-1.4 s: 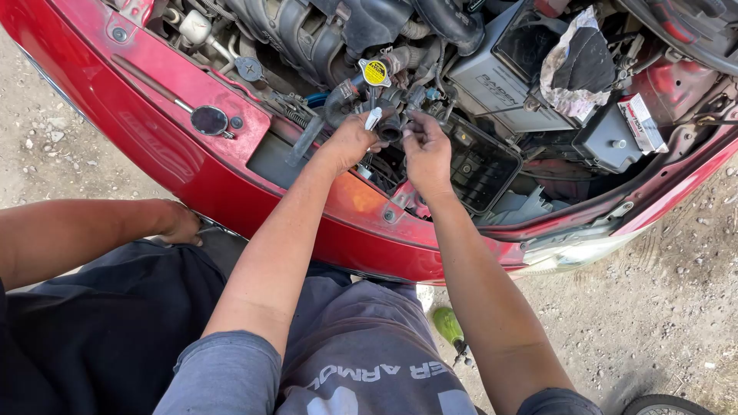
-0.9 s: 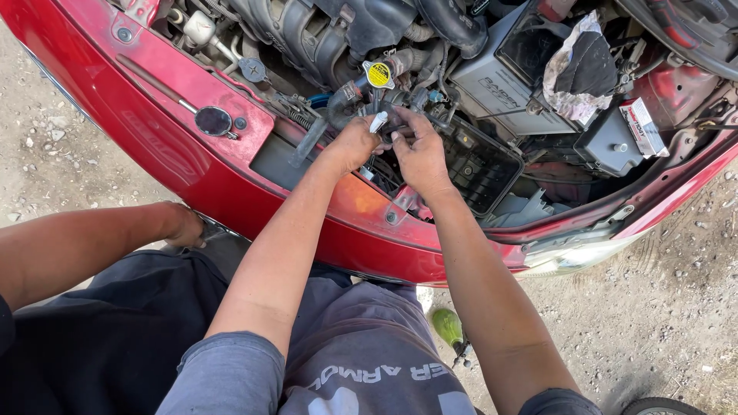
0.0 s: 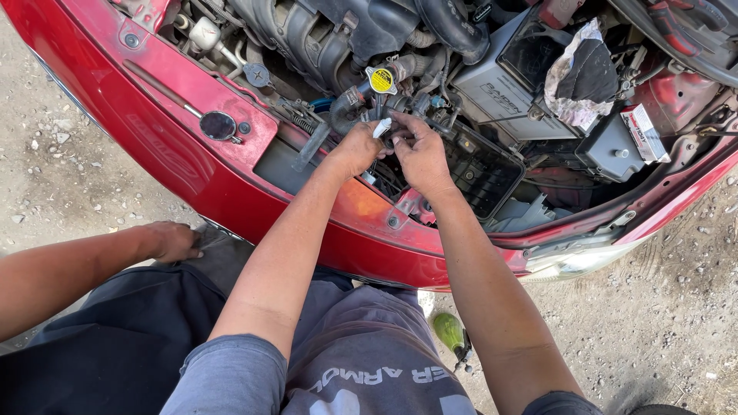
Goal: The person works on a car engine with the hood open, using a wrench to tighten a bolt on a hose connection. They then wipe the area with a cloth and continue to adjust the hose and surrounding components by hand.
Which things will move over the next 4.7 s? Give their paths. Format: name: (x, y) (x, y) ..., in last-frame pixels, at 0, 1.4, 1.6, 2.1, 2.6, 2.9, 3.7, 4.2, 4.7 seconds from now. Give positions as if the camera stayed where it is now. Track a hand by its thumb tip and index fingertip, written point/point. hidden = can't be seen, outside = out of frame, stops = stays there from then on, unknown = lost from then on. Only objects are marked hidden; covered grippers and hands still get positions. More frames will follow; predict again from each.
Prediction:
left hand: (384, 144)/(400, 128) (390, 148)/(399, 126) (391, 145)/(399, 129) (400, 158)/(404, 142) (398, 149)/(402, 141) (399, 152)/(399, 145) (391, 148)/(403, 133) (390, 144)/(403, 138) (384, 146)/(395, 139)
right hand: (396, 140)/(390, 115) (385, 177)/(397, 148) (382, 176)/(396, 145) (385, 171)/(393, 142) (394, 177)/(400, 152) (390, 179)/(398, 148) (393, 177)/(402, 150) (389, 149)/(396, 114) (395, 147)/(392, 116)

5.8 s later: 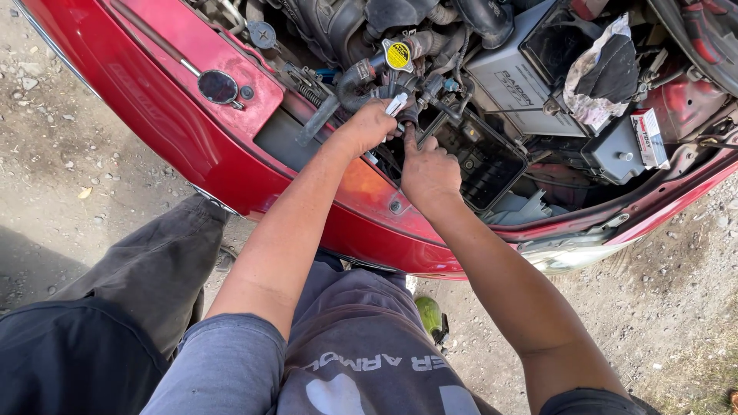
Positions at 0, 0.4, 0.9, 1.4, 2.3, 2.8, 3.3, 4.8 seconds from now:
right hand: (415, 164)/(411, 129) (413, 165)/(413, 133) (421, 158)/(413, 128) (421, 161)/(415, 129) (409, 138)/(417, 100) (408, 139)/(411, 100) (436, 156)/(432, 137) (411, 158)/(406, 137)

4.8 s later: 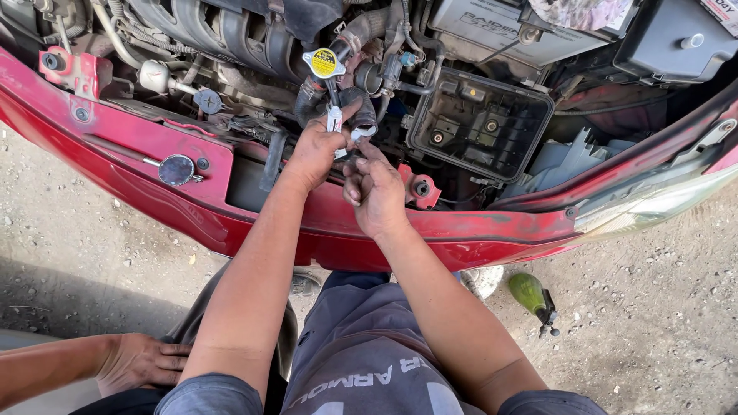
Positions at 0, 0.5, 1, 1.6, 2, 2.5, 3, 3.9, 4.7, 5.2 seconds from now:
left hand: (344, 144)/(358, 103) (344, 146)/(359, 102) (350, 143)/(365, 134) (351, 138)/(362, 137) (352, 140)/(362, 135) (348, 140)/(365, 107) (346, 147)/(361, 105) (346, 146)/(359, 104) (360, 148)/(360, 139) (354, 145)/(357, 136)
right hand: (359, 162)/(358, 138) (350, 167)/(361, 138) (349, 158)/(360, 114) (348, 153)/(351, 110) (351, 153)/(349, 111) (380, 149)/(373, 126) (359, 155)/(366, 126) (339, 174)/(358, 134) (340, 192)/(364, 144) (356, 197)/(368, 153)

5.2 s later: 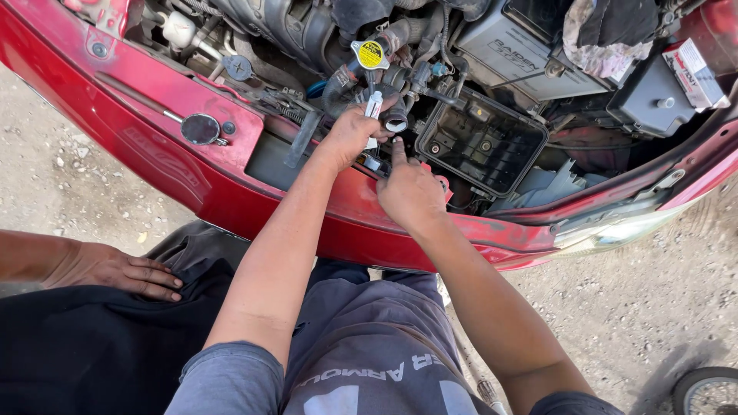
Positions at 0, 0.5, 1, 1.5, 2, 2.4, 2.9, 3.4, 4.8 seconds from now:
small white sealant tube: (372, 108) (383, 98) (377, 94) (368, 93) (365, 93) (379, 87) stops
left hand: (395, 132)/(397, 125) (381, 120)/(408, 102) (361, 116)/(381, 116) (366, 107)/(381, 117) (364, 108)/(381, 115) (369, 108)/(387, 109) (365, 109)/(375, 115) (367, 110)/(381, 123) (369, 115)/(385, 114)
right hand: (386, 182)/(399, 144) (424, 183)/(408, 139) (435, 167)/(405, 136) (433, 137)/(384, 124) (429, 142)/(388, 120) (425, 123)/(412, 81) (407, 119)/(392, 75) (409, 119)/(391, 80) (415, 139)/(390, 116)

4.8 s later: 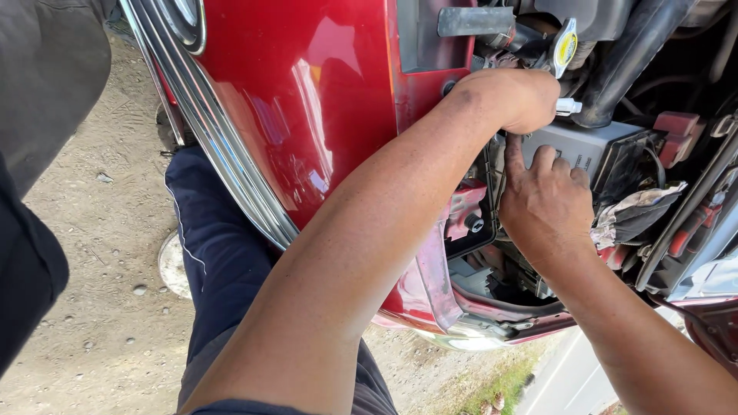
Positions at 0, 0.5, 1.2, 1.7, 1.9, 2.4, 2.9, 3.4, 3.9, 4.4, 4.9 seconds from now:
small white sealant tube: (566, 107) (569, 105) (575, 103) (574, 100) (573, 97) (572, 98) (539, 106) (504, 103) (495, 100) (541, 110) (536, 110)
left hand: (516, 113)/(523, 130) (516, 103)/(506, 115) (516, 108)/(511, 123) (528, 108)/(530, 125) (522, 106)/(527, 124) (528, 105)/(529, 125) (513, 97)/(497, 112) (481, 119)/(464, 113) (481, 117)/(480, 121) (530, 137)/(529, 141) (529, 131)/(534, 134)
right hand: (518, 179)/(516, 134) (514, 193)/(521, 155) (520, 188)/(532, 145) (517, 177)/(518, 131) (523, 182)/(523, 133) (529, 189)/(526, 134) (565, 164)/(583, 118) (535, 165)/(566, 118) (526, 170)/(553, 126) (540, 169)/(538, 144) (540, 161)/(537, 142)

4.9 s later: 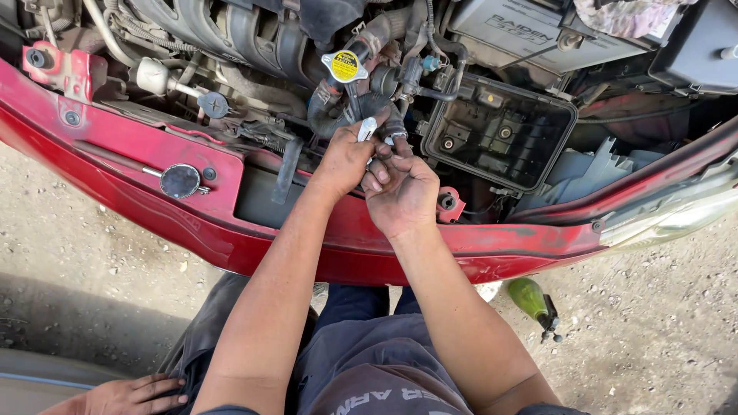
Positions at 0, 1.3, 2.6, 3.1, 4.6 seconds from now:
small white sealant tube: (366, 130) (362, 132) (368, 131) (368, 132) (392, 111)
left hand: (376, 148)/(395, 124) (377, 151)/(394, 121) (396, 153)/(402, 149) (395, 154)/(401, 150) (387, 127)/(398, 115)
right hand: (394, 162)/(393, 137) (367, 192)/(384, 149) (381, 196)/(400, 147) (382, 198)/(392, 163) (401, 192)/(402, 159)

